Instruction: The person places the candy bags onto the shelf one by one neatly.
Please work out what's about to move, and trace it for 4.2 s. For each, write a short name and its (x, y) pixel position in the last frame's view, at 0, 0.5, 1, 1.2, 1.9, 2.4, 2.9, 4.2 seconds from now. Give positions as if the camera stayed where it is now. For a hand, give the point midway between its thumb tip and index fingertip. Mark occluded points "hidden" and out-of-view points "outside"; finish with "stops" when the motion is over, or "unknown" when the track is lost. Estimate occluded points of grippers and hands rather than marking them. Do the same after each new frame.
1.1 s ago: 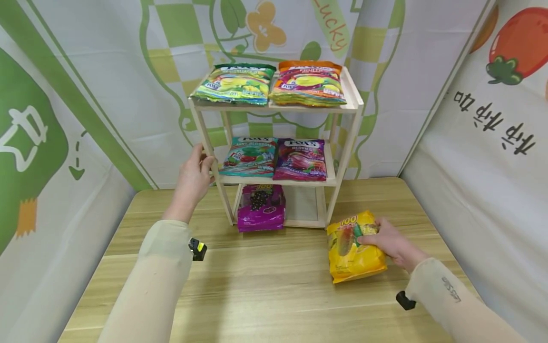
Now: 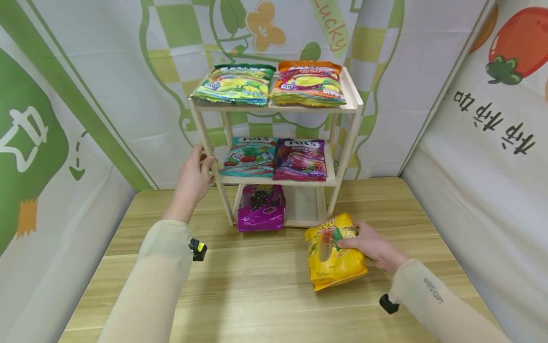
yellow mango candy bag: (335, 252) (324, 250) (316, 248) (312, 246) (307, 238) (303, 231) (302, 227) (300, 223)
right hand: (333, 233) (323, 231) (316, 231) (314, 230) (310, 223) (309, 216) (310, 210) (290, 233)

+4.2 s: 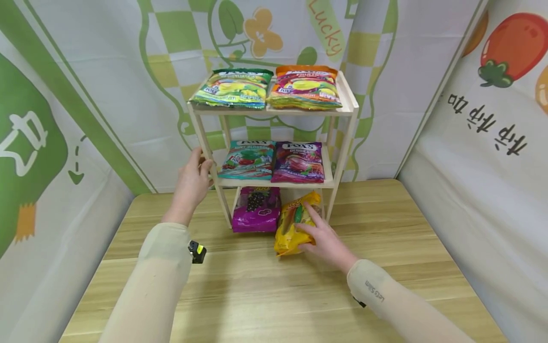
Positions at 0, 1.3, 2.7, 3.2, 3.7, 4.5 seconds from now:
yellow mango candy bag: (298, 225) (300, 218) (301, 218) (301, 214) (301, 209) hidden
right hand: (289, 235) (297, 223) (297, 229) (295, 221) (296, 214) unknown

